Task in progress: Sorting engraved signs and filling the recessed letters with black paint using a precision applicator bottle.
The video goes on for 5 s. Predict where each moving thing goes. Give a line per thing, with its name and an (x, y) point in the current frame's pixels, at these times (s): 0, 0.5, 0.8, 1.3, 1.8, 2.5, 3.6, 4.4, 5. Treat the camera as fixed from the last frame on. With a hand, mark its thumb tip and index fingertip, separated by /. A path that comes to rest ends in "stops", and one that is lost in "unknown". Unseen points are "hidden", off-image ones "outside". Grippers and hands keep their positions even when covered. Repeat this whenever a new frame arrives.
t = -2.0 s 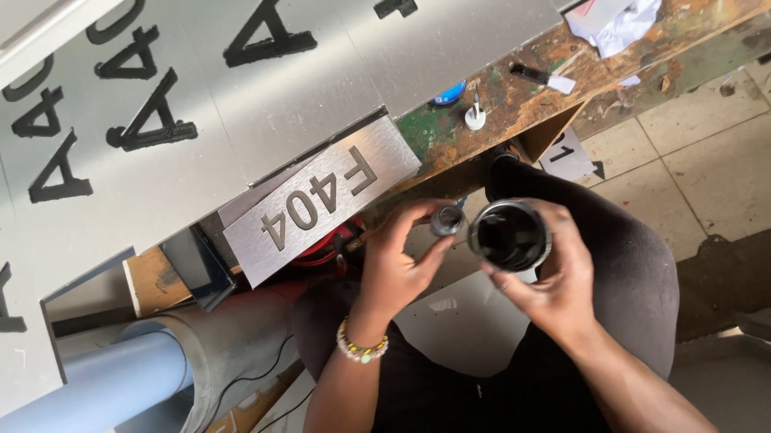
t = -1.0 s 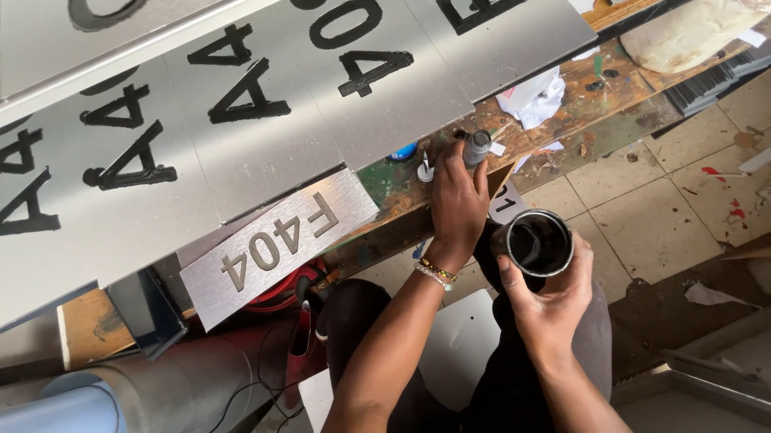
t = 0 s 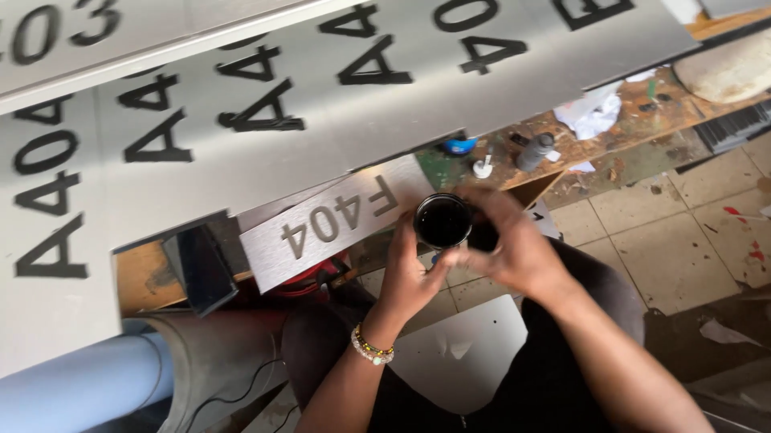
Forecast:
small metal can of black paint: (442, 223) (416, 244) (416, 248) (394, 247) (384, 244) (359, 354) (356, 330) (359, 335) (360, 338)
dark plastic soda bottle with blue label: (459, 144) (459, 144) (453, 145) (473, 170) (465, 296) (427, 352) (428, 366) stops
blue bottle cap: hidden hidden hidden hidden (478, 270) (415, 373) (433, 378) (460, 188) (454, 191)
left hand: (446, 253)/(432, 204) (425, 270)/(403, 223) (425, 273)/(406, 227) (411, 268)/(391, 227) (404, 267)/(378, 222) (384, 363)/(349, 322) (381, 347)/(350, 307) (383, 349)/(357, 314) (380, 356)/(353, 317)
right hand: (453, 241)/(471, 186) (476, 120)/(475, 85) (480, 115)/(493, 76) (469, 139)/(489, 108) (456, 280)/(455, 256) (404, 383)/(443, 364) (433, 405)/(416, 362) (454, 197)/(471, 183) (456, 399)/(449, 313)

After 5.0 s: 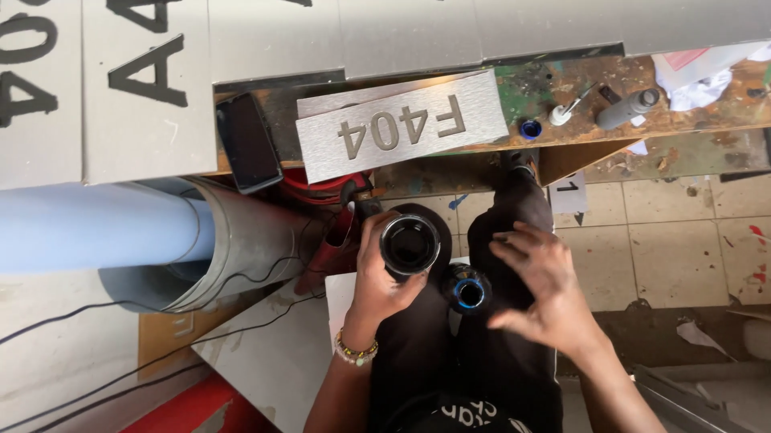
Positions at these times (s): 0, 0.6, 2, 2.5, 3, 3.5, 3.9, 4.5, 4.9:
small metal can of black paint: (410, 244) (432, 243) (467, 239) (468, 239) (457, 237) (460, 230) (460, 228) (453, 226) (437, 227)
dark plastic soda bottle with blue label: (466, 290) (543, 282) (575, 191) (570, 193) (536, 202) (523, 214) (524, 213) (511, 218) (547, 203)
left hand: (423, 265)/(409, 222) (440, 253)/(424, 215) (462, 248)/(457, 208) (466, 249)/(458, 208) (465, 248)/(455, 209) (457, 240)/(448, 202) (453, 239)/(447, 207) (458, 247)/(445, 202) (450, 248)/(435, 202)
right hand: (486, 317)/(499, 243) (502, 294)/(521, 250) (544, 193)/(539, 191) (548, 193)/(535, 192) (525, 190)/(529, 183) (515, 205)/(518, 189) (515, 208)/(521, 189) (495, 220)/(504, 195) (511, 216)/(535, 192)

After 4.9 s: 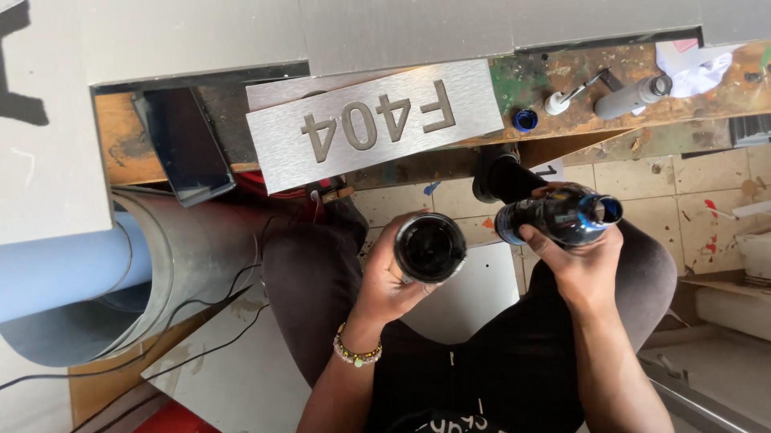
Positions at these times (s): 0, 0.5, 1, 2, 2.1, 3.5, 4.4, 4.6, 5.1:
small metal can of black paint: (430, 248) (401, 242) (402, 248) (396, 247) (393, 248) (389, 242) (392, 247) (393, 245) (392, 240)
dark plastic soda bottle with blue label: (554, 215) (470, 167) (448, 161) (445, 159) (445, 159) (445, 159) (439, 160) (437, 152) (435, 162)
blue bottle cap: (525, 119) (525, 119) (525, 119) (536, 135) (527, 165) hidden hidden hidden hidden
left hand: (446, 272)/(426, 218) (420, 257)/(400, 206) (417, 260)/(400, 214) (414, 260)/(393, 212) (413, 260)/(391, 212) (412, 254)/(386, 210) (409, 258)/(387, 213) (411, 256)/(389, 212) (405, 253)/(390, 211)
right hand: (511, 226)/(537, 199) (452, 166)/(472, 158) (444, 167)/(459, 156) (519, 138)/(542, 128) (512, 165)/(536, 160) (461, 146)/(471, 138) (463, 132)/(463, 138) (469, 120)/(466, 121) (452, 153)/(463, 159)

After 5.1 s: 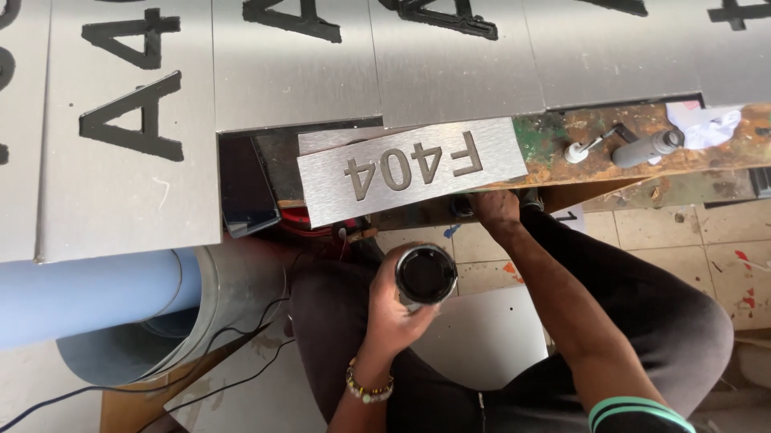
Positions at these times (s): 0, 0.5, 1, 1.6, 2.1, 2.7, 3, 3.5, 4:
small metal can of black paint: (425, 274) (433, 270) (440, 269) (453, 273) (461, 276) (471, 275) (500, 258) (520, 260) (517, 254)
dark plastic soda bottle with blue label: (463, 204) (676, 346) outside outside hidden hidden hidden hidden hidden
blue bottle cap: hidden (753, 265) outside outside hidden hidden hidden hidden hidden
flat white stir stick with black paint: (628, 136) (628, 136) (628, 136) (628, 136) (628, 136) (628, 136) (632, 144) (689, 207) (539, 256)
left hand: (437, 287)/(424, 246) (455, 291)/(434, 252) (465, 291)/(441, 251) (474, 291)/(453, 251) (481, 290)/(462, 252) (481, 292)/(472, 251) (505, 279)/(503, 233) (521, 278)/(522, 230) (511, 270)/(514, 221)
right hand: (474, 197)/(485, 203) (717, 249)/(727, 245) outside outside (728, 126)/(749, 101) (668, 148)/(681, 133) (644, 162)/(652, 150) (692, 213)/(706, 213) (549, 253)/(551, 250)

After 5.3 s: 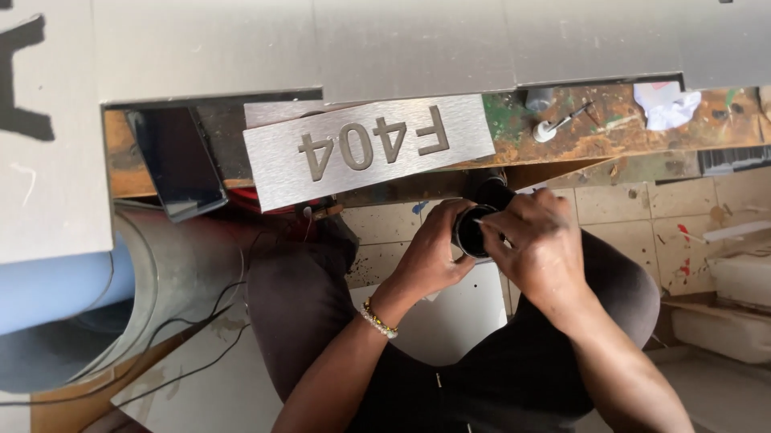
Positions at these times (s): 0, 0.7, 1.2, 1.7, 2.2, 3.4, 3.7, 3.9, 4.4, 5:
small metal can of black paint: (476, 232) (475, 227) (472, 228) (474, 225) (476, 226) (472, 225) (470, 221) (464, 216) (463, 212) (470, 221)
flat white stir stick with black paint: (485, 226) (476, 237) (481, 217) (467, 227) (472, 237) (495, 222) (488, 222) (489, 228) (509, 228) (470, 221)
left hand: (473, 251)/(476, 205) (471, 247)/(473, 202) (475, 243)/(475, 202) (474, 243)/(474, 200) (474, 242)/(474, 199) (468, 242)/(466, 196) (468, 239)/(457, 195) (460, 235)/(451, 192) (454, 234)/(444, 190) (462, 235)/(456, 193)
right hand: (492, 226)/(491, 232) (485, 229)/(485, 237) (490, 220)/(492, 226) (477, 223)/(479, 229) (484, 228)/(481, 233) (521, 226)/(527, 221) (517, 232)/(525, 224) (518, 237)/(526, 225) (545, 235)/(553, 224) (491, 223)/(485, 231)

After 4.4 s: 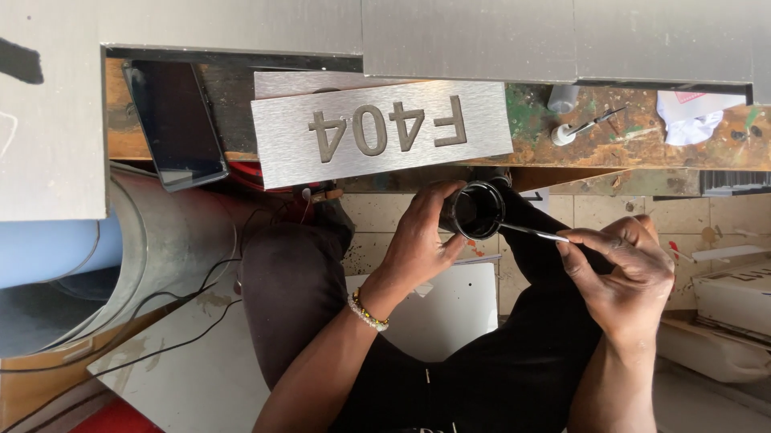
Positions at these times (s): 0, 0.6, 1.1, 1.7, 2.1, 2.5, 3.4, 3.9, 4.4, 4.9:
small metal can of black paint: (476, 210) (482, 220) (485, 222) (483, 215) (481, 214) (481, 215) (491, 231) stops
flat white stir stick with black paint: (531, 232) (489, 223) (477, 221) (486, 243) (498, 251) (517, 224) (552, 214) (531, 227) (617, 164) (603, 141)
left hand: (463, 232)/(459, 186) (472, 234)/(472, 190) (479, 239)/(479, 194) (485, 235)/(476, 187) (480, 233)/(476, 187) (480, 236)/(474, 191) (489, 244)/(491, 199) (499, 249)/(489, 203) stops
right hand: (560, 241)/(570, 230) (506, 224)/(500, 232) (497, 221)/(496, 226) (537, 250)/(514, 248) (546, 267)/(521, 254) (551, 241)/(557, 237) (590, 224)/(601, 225) (572, 239)/(577, 226) (653, 189)/(650, 191) (642, 150)/(642, 155)

